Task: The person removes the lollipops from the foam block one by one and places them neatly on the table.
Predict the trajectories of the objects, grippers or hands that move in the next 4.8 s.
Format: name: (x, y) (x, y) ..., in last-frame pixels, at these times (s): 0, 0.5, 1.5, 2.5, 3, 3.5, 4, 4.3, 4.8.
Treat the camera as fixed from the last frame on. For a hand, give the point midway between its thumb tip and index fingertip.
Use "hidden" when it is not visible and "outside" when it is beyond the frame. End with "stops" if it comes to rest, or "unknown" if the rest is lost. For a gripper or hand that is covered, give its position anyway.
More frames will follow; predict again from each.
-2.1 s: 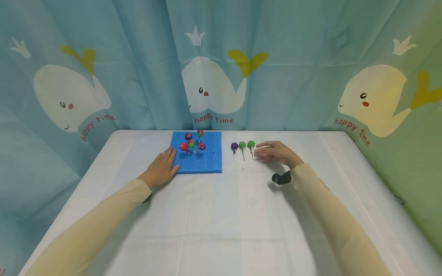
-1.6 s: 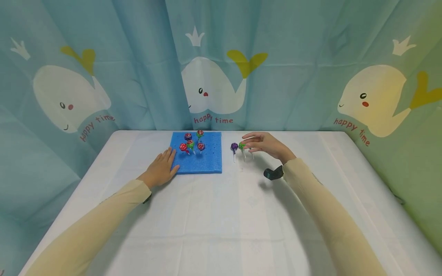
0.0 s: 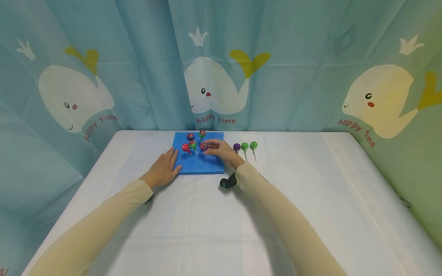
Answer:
purple lollipop: (203, 147) (203, 144) (207, 144) (211, 143) (208, 142) (210, 145) (216, 145) (221, 142) (236, 136)
right hand: (203, 148) (203, 147) (205, 147) (207, 145) (206, 147) (207, 149) (214, 151) (220, 150) (235, 144)

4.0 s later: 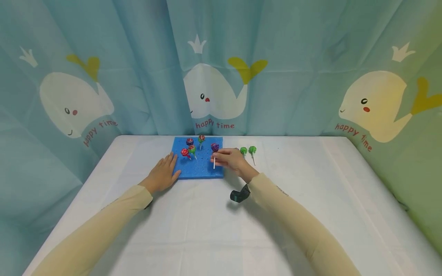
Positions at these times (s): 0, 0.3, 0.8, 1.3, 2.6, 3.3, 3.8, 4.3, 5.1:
purple lollipop: (215, 149) (220, 146) (235, 140) (252, 136) (272, 142) (272, 146) (265, 149) (262, 149) (261, 150)
right hand: (213, 155) (219, 154) (234, 148) (251, 144) (273, 149) (272, 152) (267, 155) stops

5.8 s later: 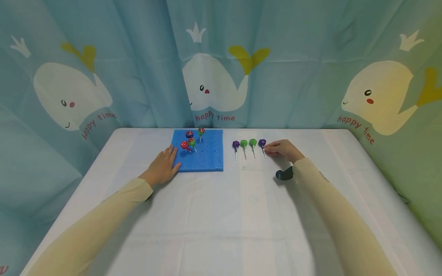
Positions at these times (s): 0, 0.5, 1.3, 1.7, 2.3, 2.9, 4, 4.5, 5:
right hand: (266, 149) (268, 146) (252, 134) (237, 133) (222, 133) (212, 136) (195, 146) stops

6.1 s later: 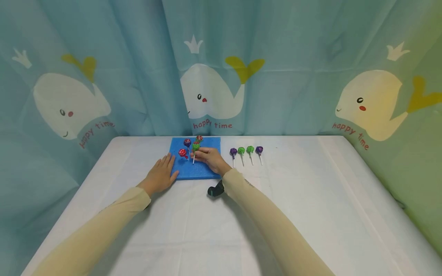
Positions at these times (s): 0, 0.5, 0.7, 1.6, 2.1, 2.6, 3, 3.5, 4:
green lollipop: (195, 147) (200, 150) (203, 153) (228, 153) (245, 145) (262, 141) (270, 142) (272, 144) (269, 149)
right hand: (193, 152) (198, 155) (201, 158) (227, 159) (245, 153) (260, 148) (270, 149) (272, 151) (271, 155)

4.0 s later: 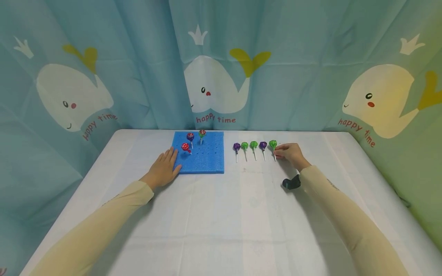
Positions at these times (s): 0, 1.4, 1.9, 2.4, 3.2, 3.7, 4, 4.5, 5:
right hand: (275, 151) (273, 153) (275, 153) (280, 151) (263, 137) (237, 135) (224, 135) (212, 135) (205, 135)

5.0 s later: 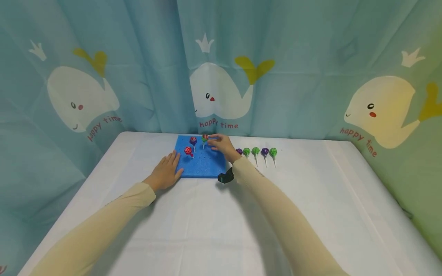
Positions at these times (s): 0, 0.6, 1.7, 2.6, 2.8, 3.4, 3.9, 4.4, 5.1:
green lollipop: (205, 138) (205, 139) (208, 141) (210, 138) (209, 139) (213, 147) (222, 152) (238, 148) (270, 141)
right hand: (208, 139) (202, 142) (203, 144) (206, 141) (205, 143) (210, 153) (220, 158) (237, 155) (268, 150)

